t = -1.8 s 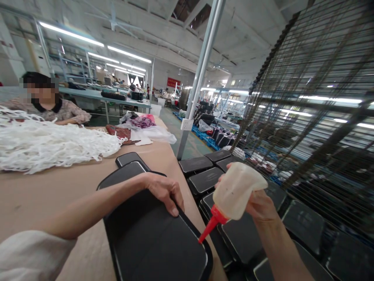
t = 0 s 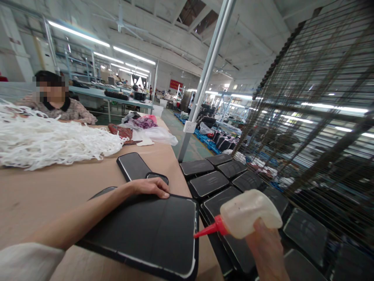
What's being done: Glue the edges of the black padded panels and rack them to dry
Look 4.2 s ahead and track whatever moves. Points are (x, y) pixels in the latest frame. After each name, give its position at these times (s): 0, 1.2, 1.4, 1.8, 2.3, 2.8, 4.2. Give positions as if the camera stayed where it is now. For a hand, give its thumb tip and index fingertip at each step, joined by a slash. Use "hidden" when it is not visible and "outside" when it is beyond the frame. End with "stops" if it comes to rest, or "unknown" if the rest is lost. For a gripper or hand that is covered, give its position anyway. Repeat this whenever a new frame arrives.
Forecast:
black padded panel: (143, 230) (146, 223) (149, 221) (153, 224) (150, 224) (153, 226) (167, 216)
glue bottle with red nozzle: (247, 215) (259, 229) (258, 229) (250, 223) (239, 216) (235, 216) (233, 223)
left hand: (169, 198)/(166, 204) (167, 187)/(164, 192) (169, 188)/(166, 192) (170, 186)/(168, 192) (170, 186)/(166, 191) (171, 186)/(167, 191) (173, 178)/(172, 182)
right hand: (254, 217)/(252, 199) (256, 233)/(269, 226) (260, 229)/(274, 226) (253, 222)/(267, 219) (244, 216)/(251, 213) (240, 215)/(245, 210) (240, 224)/(242, 212)

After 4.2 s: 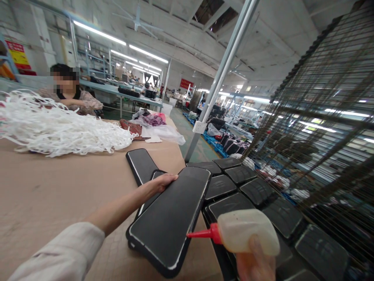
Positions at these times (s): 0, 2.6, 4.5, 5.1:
black padded panel: (172, 215) (175, 190) (197, 181) (176, 190)
glue bottle with red nozzle: (244, 233) hidden (215, 202) (203, 207)
left hand: (180, 178)/(179, 181) (161, 171)/(162, 172) (183, 196)/(186, 199) (188, 174)/(191, 168)

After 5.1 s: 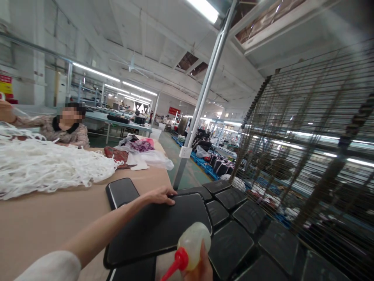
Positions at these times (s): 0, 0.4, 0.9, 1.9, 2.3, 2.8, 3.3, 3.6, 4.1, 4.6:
black padded panel: (161, 228) (146, 223) (138, 245) (128, 254) (129, 249) (130, 258) (138, 264) (142, 265) (148, 263) (154, 259)
glue bottle with red nozzle: (192, 247) (209, 235) (232, 220) (240, 245) (245, 252) (254, 269) (250, 265) (244, 263) (234, 261) (228, 264)
left hand: (175, 205)/(179, 198) (162, 201)/(166, 202) (155, 215)/(161, 216) (148, 220)/(156, 220) (146, 219)/(155, 214) (149, 222)/(161, 219) (156, 224)/(166, 222) (158, 224)/(167, 222) (161, 220)/(168, 220) (165, 216)/(169, 219)

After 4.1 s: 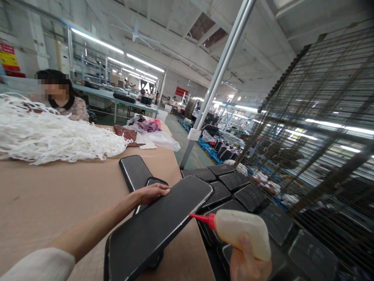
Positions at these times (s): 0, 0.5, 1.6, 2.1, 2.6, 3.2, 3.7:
black padded panel: (161, 224) (166, 222) (172, 209) (178, 223) (194, 219) (218, 233) (229, 234)
glue bottle with red nozzle: (239, 230) (235, 232) (218, 250) (247, 209) (269, 224) (298, 250) outside
left hand: (171, 193)/(177, 193) (175, 189)/(178, 192) (176, 183)/(177, 185) (180, 193)/(191, 189) (198, 192)/(208, 189) (227, 206)/(237, 203) (234, 206)/(242, 202)
right hand: (243, 231)/(252, 228) (237, 232)/(244, 229) (224, 251)/(233, 239) (255, 210)/(260, 204) (275, 231)/(282, 224) (310, 259)/(318, 253) outside

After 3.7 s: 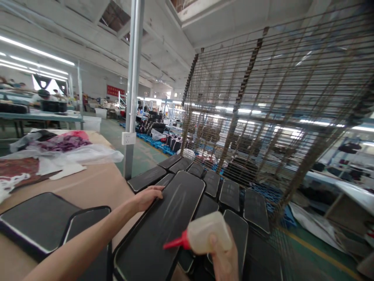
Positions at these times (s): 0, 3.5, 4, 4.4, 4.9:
black padded panel: (85, 246) (84, 280) (63, 268) (95, 218) (103, 275)
glue bottle with red nozzle: (206, 234) hidden hidden hidden (191, 187)
left hand: (163, 200)/(172, 191) (97, 237)/(77, 234) (78, 246)/(62, 245) (117, 205)/(120, 203) (148, 248)/(159, 248)

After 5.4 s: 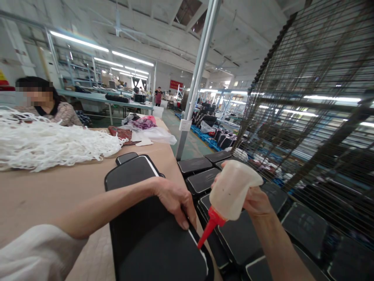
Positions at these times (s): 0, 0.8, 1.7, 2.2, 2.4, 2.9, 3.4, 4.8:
black padded panel: (155, 230) (142, 229) (135, 226) (136, 219) (136, 217) (133, 218) (137, 224) (139, 229)
glue bottle with red nozzle: (232, 192) (231, 193) (232, 192) (231, 198) (230, 201) (235, 204) (243, 211) (219, 199)
left hand: (187, 232)/(198, 245) (178, 229)/(183, 235) (167, 193)/(170, 199) (166, 188)/(167, 194) (165, 187)/(166, 193) (161, 184)/(164, 188) (162, 182)/(164, 184) (160, 182)/(156, 185)
right hand: (245, 190)/(226, 163) (244, 191)/(225, 167) (238, 193)/(243, 178) (235, 198)/(238, 183) (235, 201)/(238, 185) (238, 205)/(242, 192) (243, 211)/(255, 203) (222, 197)/(228, 189)

